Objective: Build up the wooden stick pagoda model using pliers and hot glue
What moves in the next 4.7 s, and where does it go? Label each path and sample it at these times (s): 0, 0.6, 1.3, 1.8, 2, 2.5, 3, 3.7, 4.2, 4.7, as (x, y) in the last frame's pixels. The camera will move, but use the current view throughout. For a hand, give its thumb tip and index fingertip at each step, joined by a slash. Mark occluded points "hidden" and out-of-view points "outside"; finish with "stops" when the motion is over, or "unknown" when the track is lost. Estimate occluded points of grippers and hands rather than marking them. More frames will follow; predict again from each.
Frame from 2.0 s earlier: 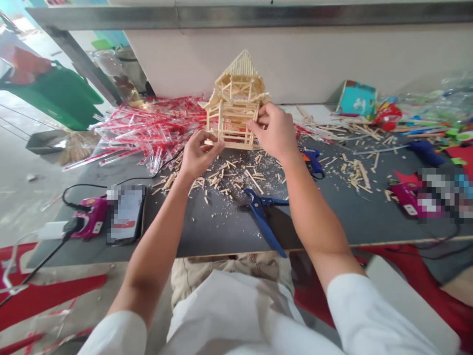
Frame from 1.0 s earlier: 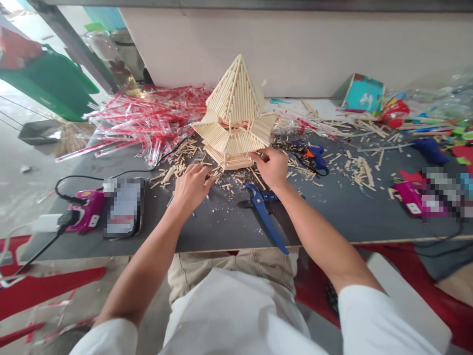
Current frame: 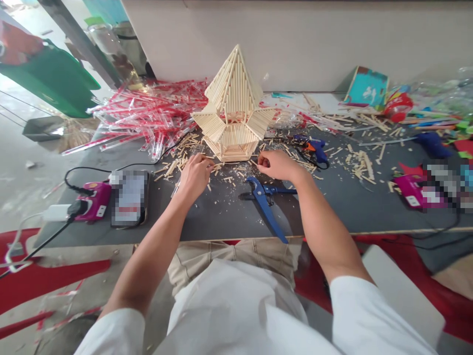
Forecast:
thin wooden stick: hidden hidden hidden hidden hidden (264, 160) (275, 154) (234, 168) (233, 169) (231, 171)
left hand: (212, 166)/(215, 167) (214, 167)/(218, 169) (220, 166)/(217, 161) (227, 170)/(226, 167) (226, 171)/(227, 169) (219, 165)/(219, 160) (222, 157)/(222, 151) (225, 161)/(227, 158) (222, 163)/(223, 155) (219, 168)/(229, 156)
right hand: (261, 167)/(261, 168) (265, 166)/(267, 166) (246, 167)/(247, 169) (233, 172)/(233, 175) (249, 167)/(249, 169) (269, 166)/(271, 167) (271, 153)/(273, 152) (231, 163)/(236, 165) (229, 162)/(235, 165) (227, 163)/(231, 162)

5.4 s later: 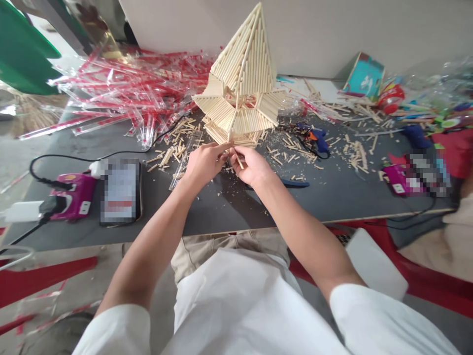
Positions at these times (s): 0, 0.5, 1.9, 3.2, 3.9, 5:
thin wooden stick: (238, 160) (235, 159) (231, 158) (230, 157) (229, 153) (245, 179)
left hand: (223, 156)/(231, 143) (220, 157)/(228, 143) (217, 151)/(218, 140) (219, 156)/(223, 141) (235, 147)/(237, 160) (248, 179)/(239, 184)
right hand: (232, 146)/(234, 143) (230, 146)/(236, 143) (228, 148)/(236, 148) (227, 148)/(236, 150) (262, 167)/(283, 178) (256, 180)/(264, 188)

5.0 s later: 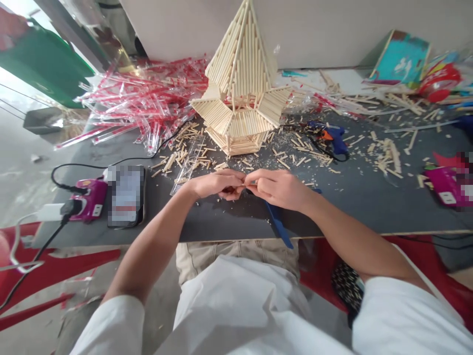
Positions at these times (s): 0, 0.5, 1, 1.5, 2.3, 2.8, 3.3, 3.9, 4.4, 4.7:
blue cutting pliers: (274, 214) (274, 214) (274, 214) (274, 214) (273, 193) (273, 191) (257, 182) (252, 183) stops
thin wooden stick: (242, 186) (246, 187) (245, 183) (253, 177) (269, 163) (268, 159) stops
left hand: (246, 186)/(236, 191) (251, 189)/(247, 196) (246, 184)/(238, 191) (240, 180)/(245, 181) (237, 172)/(242, 172) (240, 171)/(242, 172) (237, 173)/(240, 175) (234, 173)/(237, 175) stops
right hand: (254, 187)/(262, 197) (255, 189)/(251, 196) (255, 191)/(249, 197) (263, 181)/(258, 186) (280, 206)/(284, 183) (286, 199)/(285, 209) (266, 193)/(259, 196) (258, 194)/(253, 192) stops

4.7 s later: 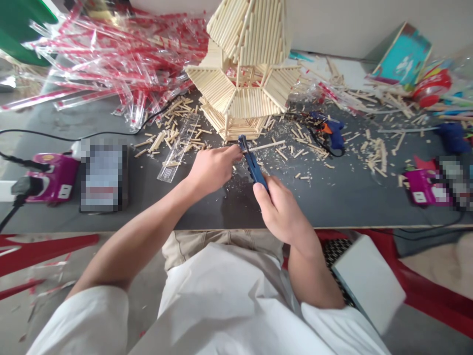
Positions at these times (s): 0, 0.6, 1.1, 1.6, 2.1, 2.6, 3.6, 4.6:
blue cutting pliers: (253, 168) (251, 167) (262, 181) (278, 186) (300, 180) (307, 188) stops
thin wooden stick: (265, 146) (264, 146) hidden hidden hidden hidden (245, 150) (239, 142)
left hand: (227, 160)/(234, 160) (231, 159)/(233, 161) (235, 174)/(236, 174) (234, 164)/(228, 173) (235, 161)/(229, 170) (239, 155)/(240, 158) (236, 153)/(236, 157) (239, 148)/(237, 146)
right hand: (257, 183)/(250, 181) (253, 175)/(253, 191) (264, 183)/(267, 209) (280, 193)/(289, 206) (286, 150)/(296, 151) (287, 124)/(284, 124) (250, 153)/(255, 152) (243, 148)/(240, 149)

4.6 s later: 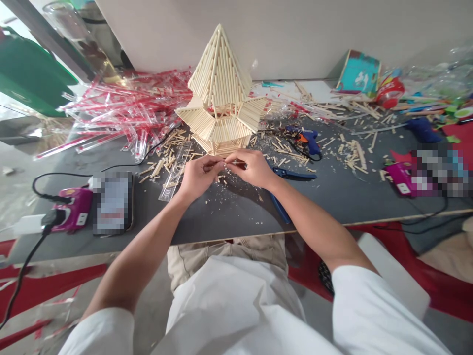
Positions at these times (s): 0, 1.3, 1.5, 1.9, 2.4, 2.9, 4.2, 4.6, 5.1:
blue cutting pliers: (279, 192) (279, 192) (279, 192) (279, 192) (279, 192) (279, 192) (271, 181) (291, 169) (244, 187)
thin wooden stick: (225, 161) (224, 162) (225, 163) (225, 163) (226, 163) (227, 164) (234, 165) (233, 157) (225, 152)
left hand: (225, 165)/(224, 164) (224, 166)/(223, 167) (224, 166)/(223, 168) (226, 167)/(224, 167) (226, 167)/(224, 165) (226, 168)/(226, 168) (220, 164)/(223, 165) (219, 160)/(220, 161) (214, 156)/(214, 158)
right hand: (228, 165)/(226, 166) (226, 165)/(228, 167) (227, 166)/(228, 167) (226, 165)/(229, 167) (226, 166)/(228, 168) (225, 167)/(228, 170) (270, 196)/(287, 170) (292, 176)/(291, 178) (249, 199)/(251, 203)

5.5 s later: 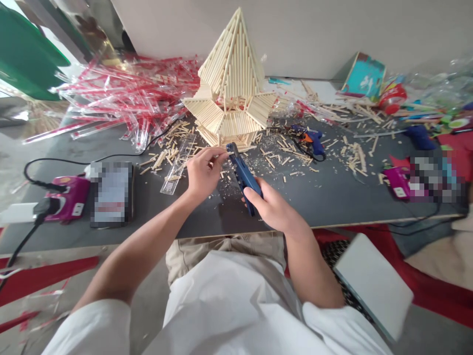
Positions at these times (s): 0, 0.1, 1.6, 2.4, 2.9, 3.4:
blue cutting pliers: (245, 175) (243, 173) (236, 169) (246, 180) (251, 194) (251, 194)
thin wooden stick: (238, 151) (239, 151) (223, 150) hidden hidden hidden
left hand: (227, 153)/(227, 155) (226, 153)/(227, 156) (216, 150)/(219, 151) (210, 144)/(211, 146) (213, 146)/(213, 148) (215, 148)/(215, 149)
right hand: (244, 188)/(245, 188) (241, 188)/(243, 187) (242, 181)/(241, 197) (241, 187)/(245, 169) (222, 159)/(218, 141) (232, 147)/(224, 144)

